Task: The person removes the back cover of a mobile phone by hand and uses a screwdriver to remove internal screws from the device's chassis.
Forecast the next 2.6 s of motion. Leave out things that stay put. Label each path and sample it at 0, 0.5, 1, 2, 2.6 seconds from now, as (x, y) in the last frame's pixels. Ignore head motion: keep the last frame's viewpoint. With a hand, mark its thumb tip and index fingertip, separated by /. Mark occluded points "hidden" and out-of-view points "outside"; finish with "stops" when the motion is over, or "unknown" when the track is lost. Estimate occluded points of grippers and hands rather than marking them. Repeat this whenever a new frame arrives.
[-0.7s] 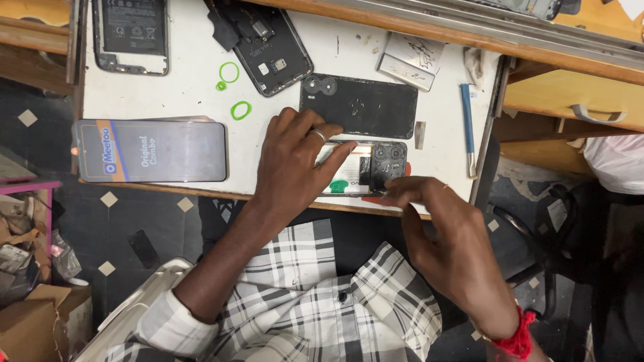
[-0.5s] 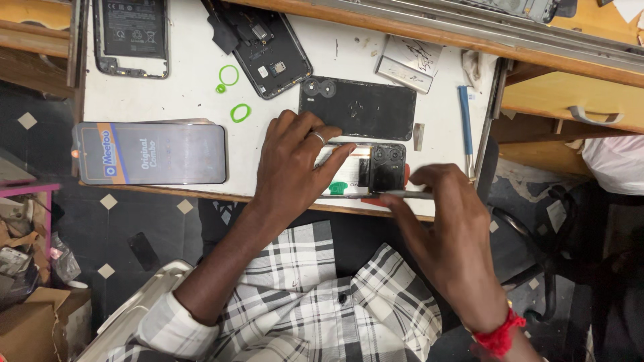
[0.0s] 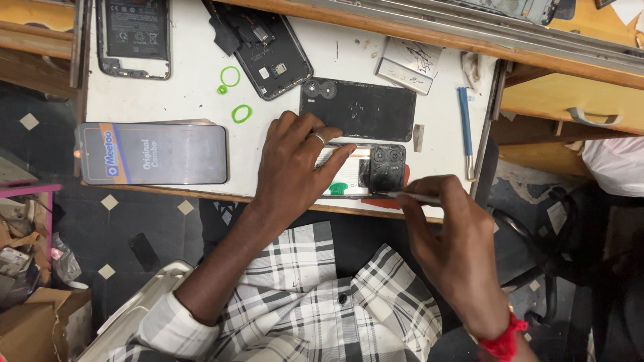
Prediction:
slim silver screwdriver: (431, 200) (437, 200) (458, 201) (468, 189) (454, 164)
left hand: (349, 151)/(337, 134) (356, 180)/(352, 166) (376, 191)/(376, 181) (355, 199)/(344, 148) (354, 201)/(344, 148)
right hand: (405, 200)/(419, 189) (412, 202)/(425, 187) (447, 197)/(474, 185) (468, 177)/(489, 175) (427, 152)/(451, 145)

